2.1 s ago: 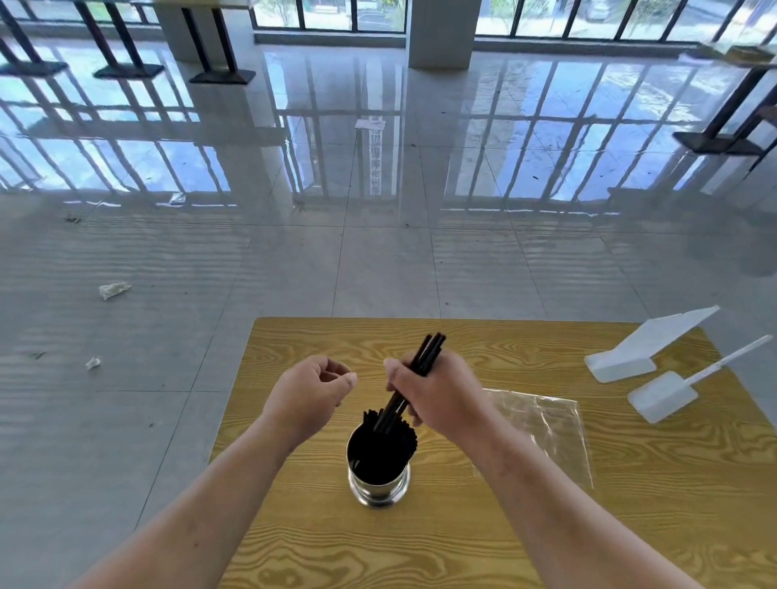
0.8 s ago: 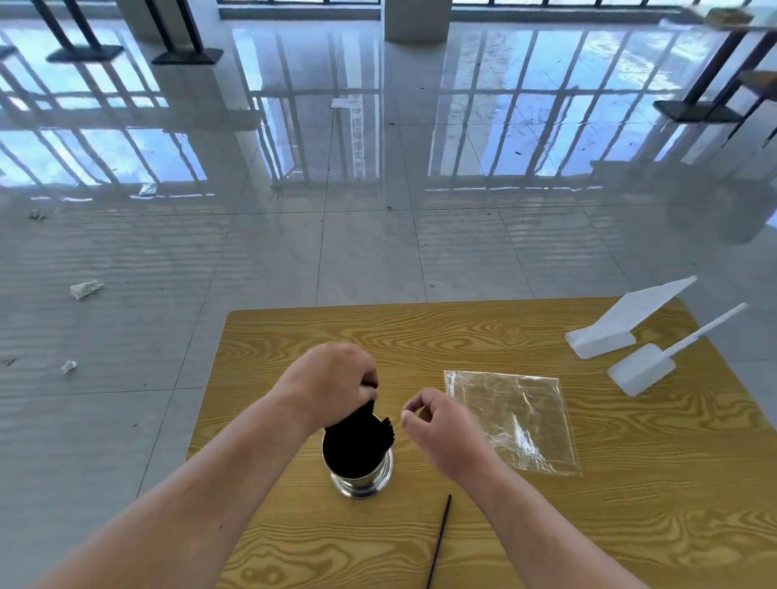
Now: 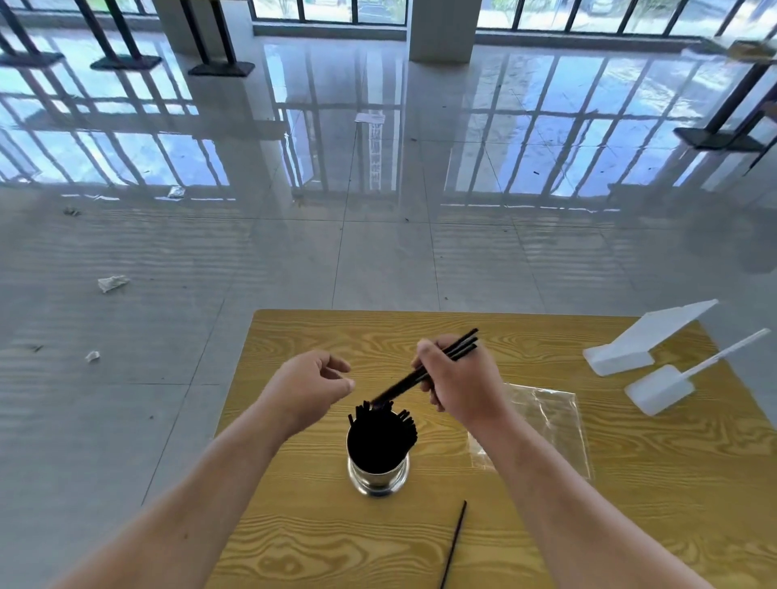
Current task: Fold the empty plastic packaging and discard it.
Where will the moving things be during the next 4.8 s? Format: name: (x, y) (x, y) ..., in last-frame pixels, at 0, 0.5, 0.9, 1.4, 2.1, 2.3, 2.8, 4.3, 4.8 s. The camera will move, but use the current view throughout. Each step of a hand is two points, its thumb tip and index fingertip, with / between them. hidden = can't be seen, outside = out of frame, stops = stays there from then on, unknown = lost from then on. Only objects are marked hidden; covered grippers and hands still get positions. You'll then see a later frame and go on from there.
single black straw: (454, 545) (454, 545) (468, 557) (497, 409) hidden hidden hidden hidden hidden
bunch of black straws: hidden hidden hidden hidden hidden hidden hidden (373, 405) (364, 343)
left hand: (352, 383)/(349, 375) (381, 413)/(379, 401) (393, 416)/(391, 406) (376, 392)/(373, 387) (389, 424)/(375, 391) (391, 433)/(380, 395) (390, 433)/(392, 411) (376, 388)/(374, 387) (351, 319)/(350, 313)
right hand: (425, 342)/(420, 371) (462, 474)/(475, 498) (454, 536)/(466, 542) (489, 390)/(492, 397) (409, 436)/(417, 413) (414, 424)/(424, 401) (405, 431)/(401, 434) (409, 405)/(408, 410) (418, 375)/(418, 409)

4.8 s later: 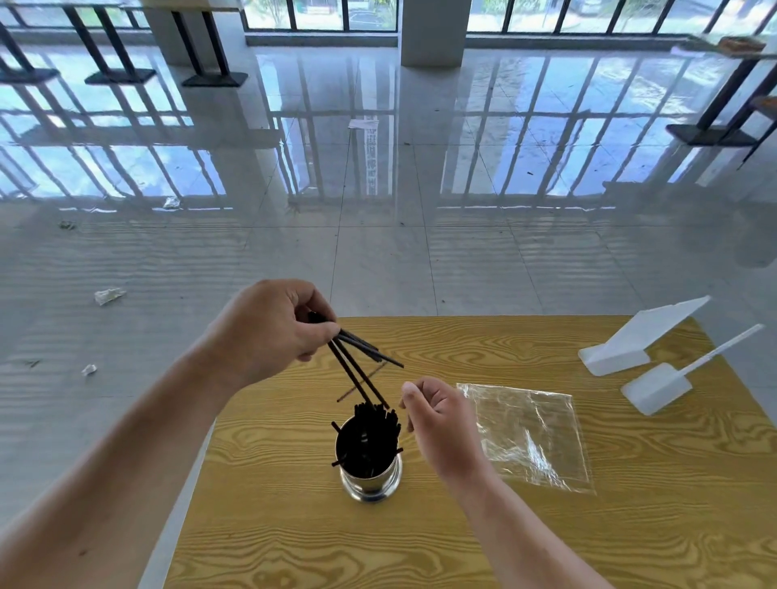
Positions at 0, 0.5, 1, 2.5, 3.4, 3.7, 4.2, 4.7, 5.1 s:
bunch of black straws: (348, 352) (411, 368) (412, 374) hidden hidden hidden hidden hidden hidden
single black straw: hidden (354, 356) (354, 356) (339, 359) (301, 359) (321, 367) hidden hidden hidden
single black straw: hidden hidden hidden (407, 434) (431, 347) (400, 354) hidden hidden hidden
left hand: (335, 329)/(333, 323) (353, 378)/(354, 375) (357, 402)/(357, 398) (327, 382)/(322, 380) (305, 381)/(300, 389) (342, 387)/(340, 377) (356, 440)/(336, 393) (363, 414)/(363, 408) (383, 417)/(376, 383)
right hand: (406, 383)/(408, 418) (430, 334)/(413, 355) (417, 344)/(408, 362) (419, 437)/(417, 436) (425, 369)/(421, 367) (387, 383)/(387, 378) (390, 428)/(400, 407) (386, 423)/(386, 424) (395, 403)/(396, 406)

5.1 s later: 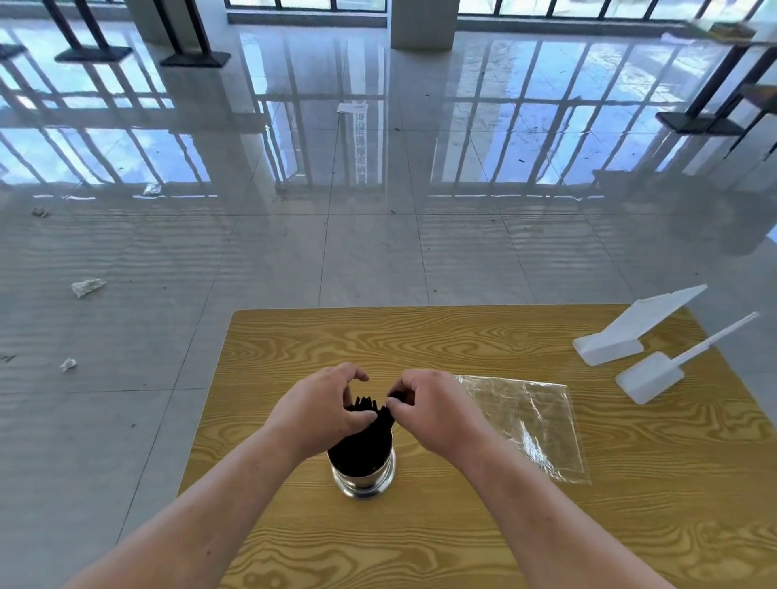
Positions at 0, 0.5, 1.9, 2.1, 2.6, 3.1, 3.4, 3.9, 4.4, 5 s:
thick bunch of black straws: hidden (408, 352) (401, 423) (400, 425) (401, 428) (400, 426) (404, 430) (424, 400) (411, 401) (387, 417)
left hand: (376, 413)/(369, 378) (387, 379)/(372, 396) (402, 357)/(401, 382) (398, 356)/(396, 382) (384, 360)/(381, 374) (382, 362)/(379, 371) (376, 353)/(371, 360) (400, 327)/(398, 319) (383, 348)/(370, 323) (387, 356)/(384, 369)
right hand: (389, 399)/(390, 402) (431, 326)/(433, 330) (369, 389)/(355, 408) (369, 386)/(353, 406) (372, 394)/(353, 409) (371, 397)/(347, 404) (372, 407)/(352, 416) (414, 344)/(391, 375) (390, 365)/(382, 380) (355, 398)/(335, 409)

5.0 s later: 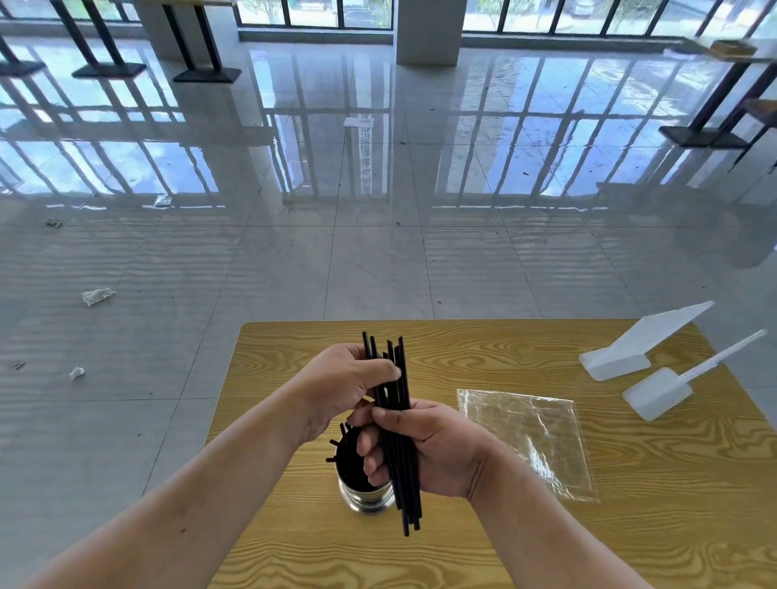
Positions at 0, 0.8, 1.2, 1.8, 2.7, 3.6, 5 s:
thick bunch of black straws: (397, 434) (404, 439) (406, 444) (380, 405) hidden hidden hidden
left hand: (397, 372)/(394, 385) (407, 375)/(407, 381) (408, 378)/(408, 385) (406, 353)/(391, 384) (366, 432)/(358, 392) (368, 399)/(362, 404) (403, 367)/(393, 380)
right hand: (367, 414)/(346, 424) (374, 416)/(353, 426) (375, 423)/(352, 431) (357, 411)/(354, 428) (388, 426)/(391, 423) (404, 420)/(402, 423) (373, 396)/(347, 414)

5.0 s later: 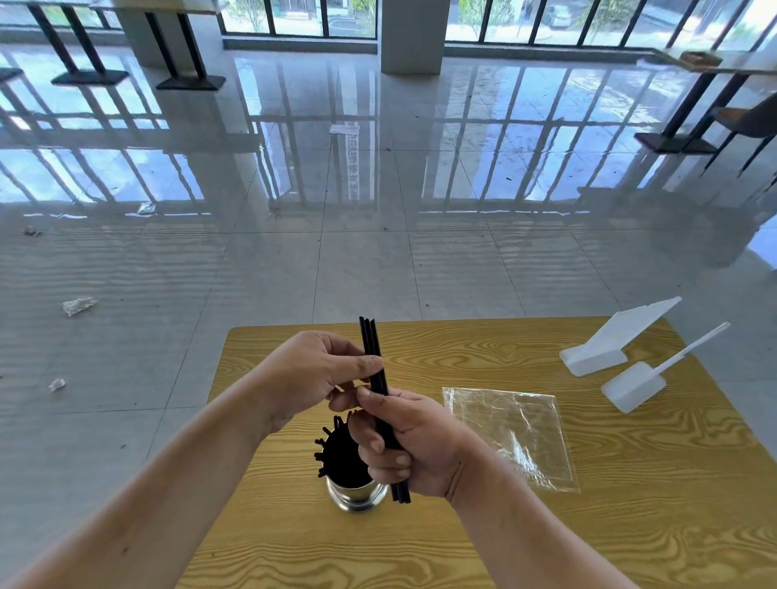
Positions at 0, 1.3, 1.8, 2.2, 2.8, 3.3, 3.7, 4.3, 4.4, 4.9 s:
clear plastic packaging: (514, 437) (514, 437) (514, 437) (514, 437) (514, 430) (516, 452) (526, 454) (565, 459) (566, 477) (700, 544)
left hand: (384, 362)/(375, 375) (392, 402)/(373, 371) (476, 401)/(454, 362) (511, 424)/(482, 374) (500, 445)/(464, 398) (515, 457)/(476, 419) (543, 483)/(533, 452) (582, 540)/(561, 401) (566, 528)/(563, 409) (687, 567)/(668, 554)
right hand: (355, 390)/(331, 408) (434, 389)/(426, 392) (498, 392)/(496, 393) (546, 414)/(549, 400) (554, 432)/(565, 410) (546, 444)/(554, 434) (527, 432)/(525, 438) (546, 462)/(528, 440) (544, 476)/(526, 466) (690, 527)/(628, 494)

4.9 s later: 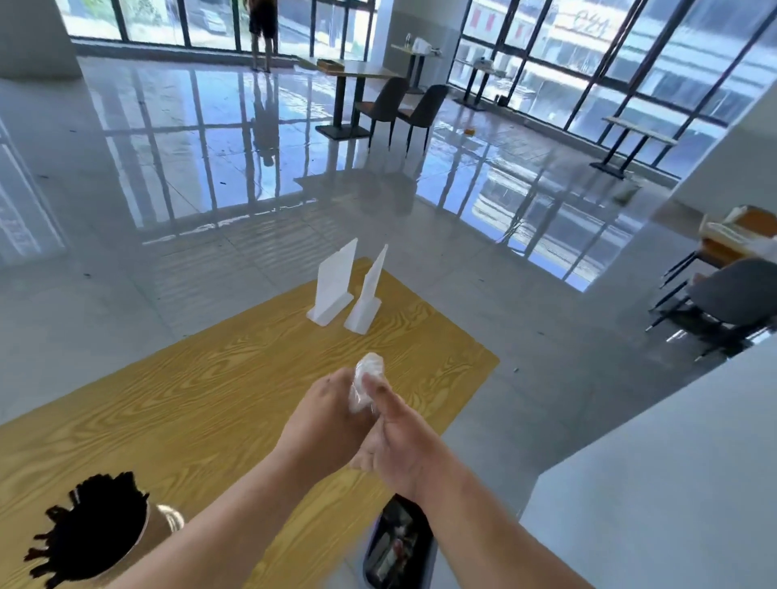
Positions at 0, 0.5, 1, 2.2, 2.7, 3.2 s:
clear plastic packaging: (367, 379) (465, 412) (461, 469) (420, 531) (415, 515) (405, 557)
left hand: (373, 399)/(366, 399) (464, 431)/(449, 404) (418, 465)/(393, 424) (430, 444)/(414, 408) stops
right hand: (356, 373)/(335, 380) (449, 411)/(454, 395) (452, 478)/(459, 465) (425, 535)/(422, 526) (410, 527)/(417, 514) (406, 534)/(418, 514)

